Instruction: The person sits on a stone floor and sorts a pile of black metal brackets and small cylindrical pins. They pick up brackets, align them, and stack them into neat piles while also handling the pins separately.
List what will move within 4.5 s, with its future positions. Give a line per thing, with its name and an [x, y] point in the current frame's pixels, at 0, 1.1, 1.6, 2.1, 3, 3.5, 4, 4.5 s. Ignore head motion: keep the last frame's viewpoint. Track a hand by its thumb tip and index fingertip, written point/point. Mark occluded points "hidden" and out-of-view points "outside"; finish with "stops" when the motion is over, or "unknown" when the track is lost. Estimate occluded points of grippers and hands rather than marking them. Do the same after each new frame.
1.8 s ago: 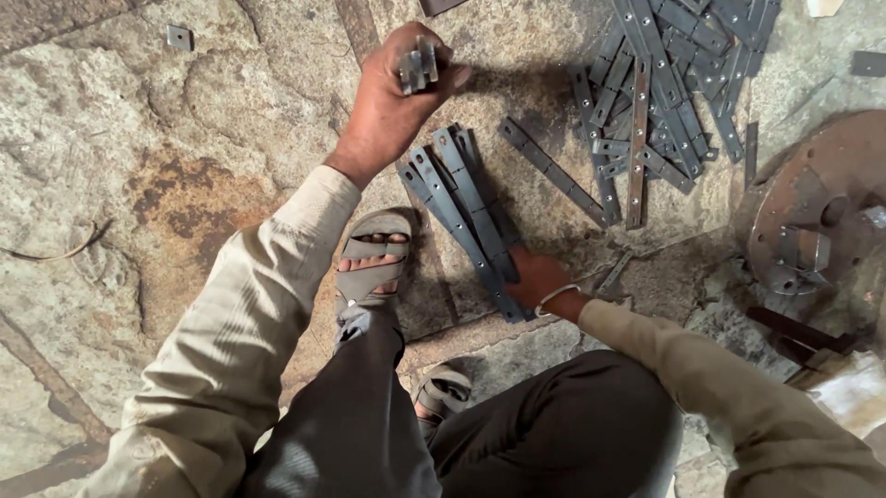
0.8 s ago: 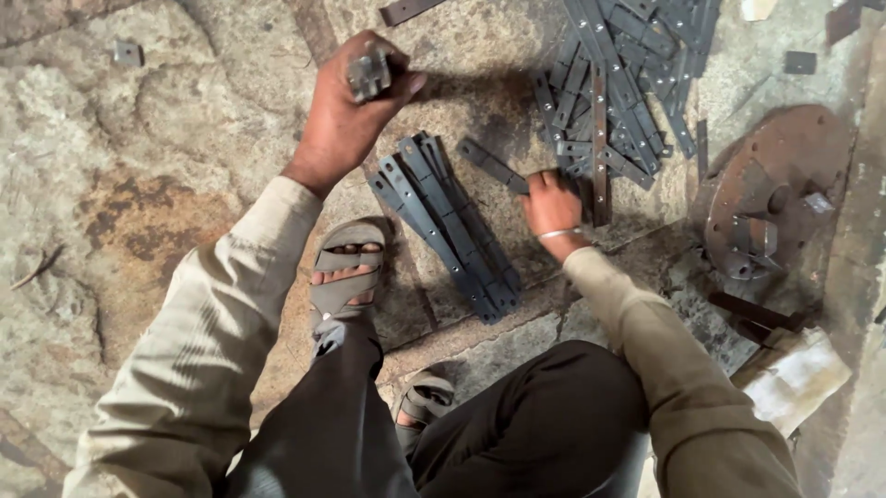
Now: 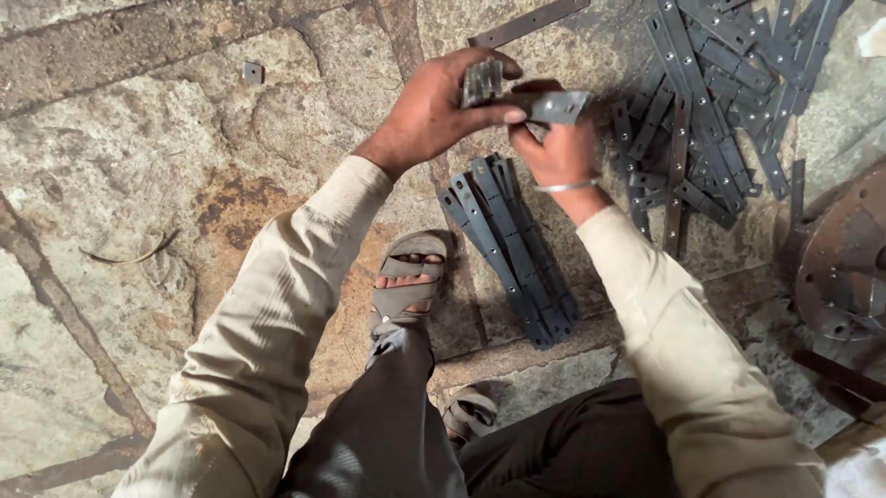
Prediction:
bundle of black metal strips: [482, 83] [404, 115] [428, 139] [428, 150] [396, 132] [455, 94] [468, 106] [467, 104]
black riveted metal strip: [630, 169] [630, 169] [630, 169] [630, 169] [630, 169] [627, 148] [602, 132] [522, 118]
left hand: [516, 120]/[514, 73] [321, 23]/[358, 52] [364, 22]/[388, 47] [354, 24]/[374, 52] [335, 28]/[360, 69] [502, 105]/[474, 105] [510, 127]/[498, 112] [518, 142]/[508, 43]
right hand: [509, 120]/[514, 104] [487, 205]/[511, 165] [517, 250]/[510, 240] [511, 274]/[520, 244] [477, 249]/[480, 209] [604, 156]/[636, 139] [595, 143]/[617, 121] [500, 129]/[490, 96]

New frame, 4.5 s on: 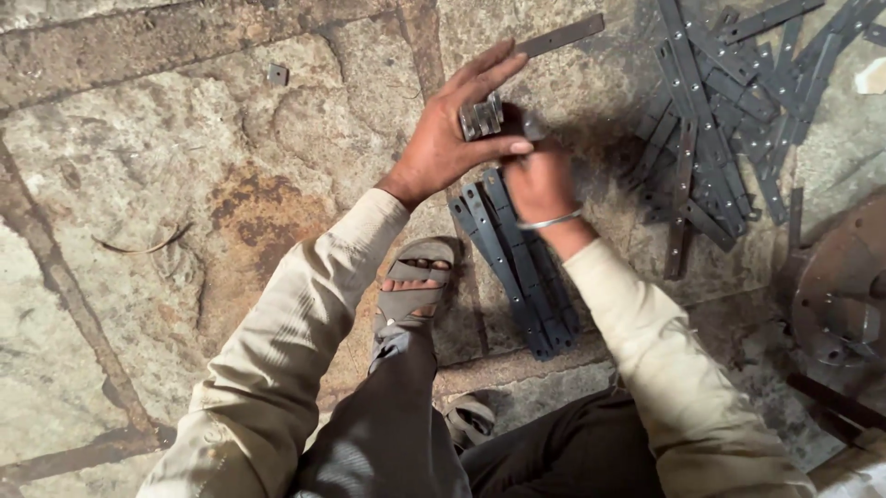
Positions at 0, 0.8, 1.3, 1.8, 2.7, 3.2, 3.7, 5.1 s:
bundle of black metal strips: [480, 118] [465, 121] [479, 132] [456, 152] [452, 128] [485, 119] [480, 108] [465, 107]
rusty brown riveted strip: [682, 196] [682, 196] [638, 124] [534, 147] hidden hidden hidden hidden
long black riveted strip: [694, 80] [694, 80] [694, 80] [694, 80] [694, 80] [648, 92] [546, 244] [546, 244]
long black riveted strip: hidden hidden hidden hidden hidden hidden [679, 150] [640, 135]
left hand: [527, 155]/[522, 63] [508, 134]/[495, 109] [512, 144]/[505, 122] [496, 156]/[488, 130] [496, 135]/[482, 121] [516, 132]/[505, 114] [515, 126]/[504, 111] [505, 123]/[495, 107]
right hand: [509, 142]/[501, 111] [619, 150]/[646, 131] [616, 145]/[636, 134] [533, 163]/[524, 159] [668, 138]/[702, 109] [651, 174]/[671, 153] [595, 240]/[620, 223] [606, 166]/[624, 174]

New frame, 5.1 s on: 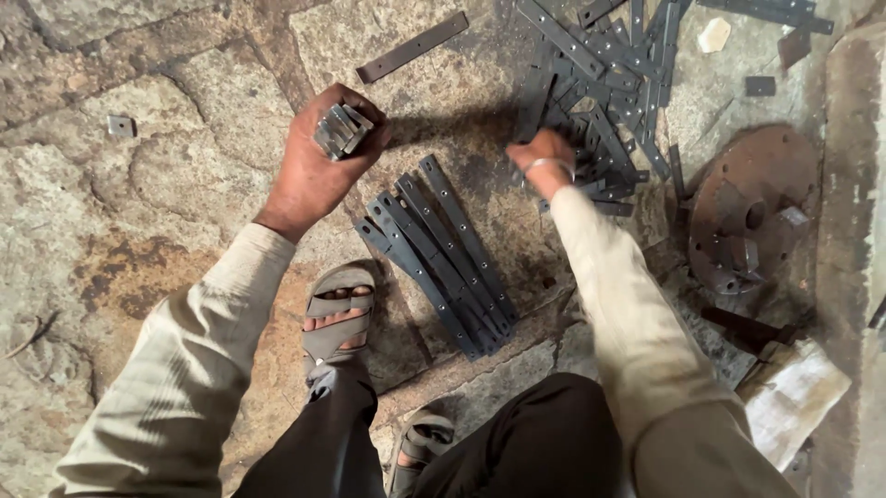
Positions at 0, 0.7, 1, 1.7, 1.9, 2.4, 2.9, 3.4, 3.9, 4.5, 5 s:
bundle of black metal strips: [342, 130] [347, 131] [349, 151] [343, 137] [327, 131] [358, 142] [364, 139] [371, 120] [365, 122] [339, 130] [336, 136]
long black riveted strip: [537, 118] [427, 105] [358, 132] hidden hidden hidden hidden hidden hidden hidden hidden
left hand: [388, 139]/[374, 125] [402, 154]/[388, 81] [396, 160]/[381, 124] [395, 146]/[380, 123] [388, 138]/[376, 118] [385, 167]/[390, 123] [394, 167]/[392, 109] [404, 150]/[370, 86] [402, 160]/[371, 92] [385, 148]/[380, 92] [380, 154]/[377, 94]
right hand: [512, 153]/[531, 157] [422, 147]/[418, 137] [410, 141]/[401, 117] [521, 174]/[569, 141] [524, 183]/[566, 147] [393, 174]/[377, 94] [384, 158]/[376, 116] [380, 154]/[394, 115] [388, 137]/[407, 121] [394, 116]/[411, 112] [399, 107]/[413, 106]

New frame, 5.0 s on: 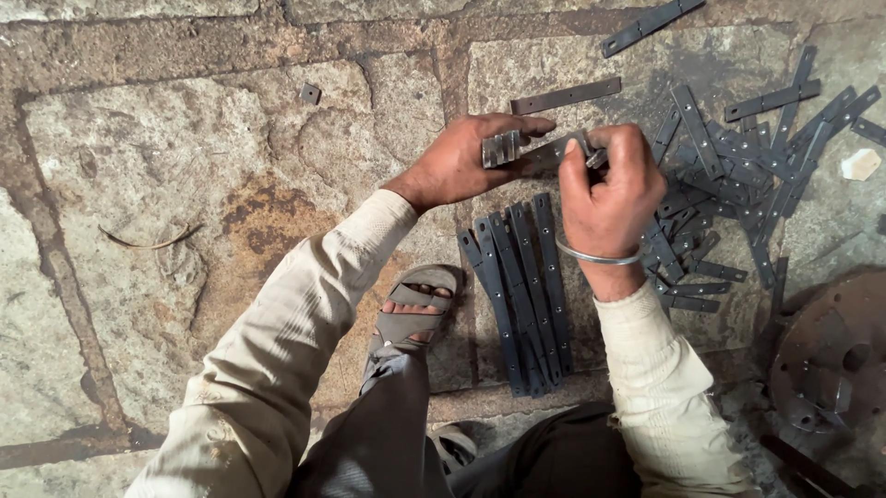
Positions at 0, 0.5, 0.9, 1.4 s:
bundle of black metal strips: [507, 149] [521, 150] [528, 154] [536, 160]
left hand: [533, 176]/[550, 125] [542, 178]/[555, 118] [536, 183]/[543, 143] [540, 188]/[552, 148]
right hand: [578, 141]/[593, 144] [558, 142]/[575, 139] [531, 171]/[544, 125] [532, 179]/[542, 137]

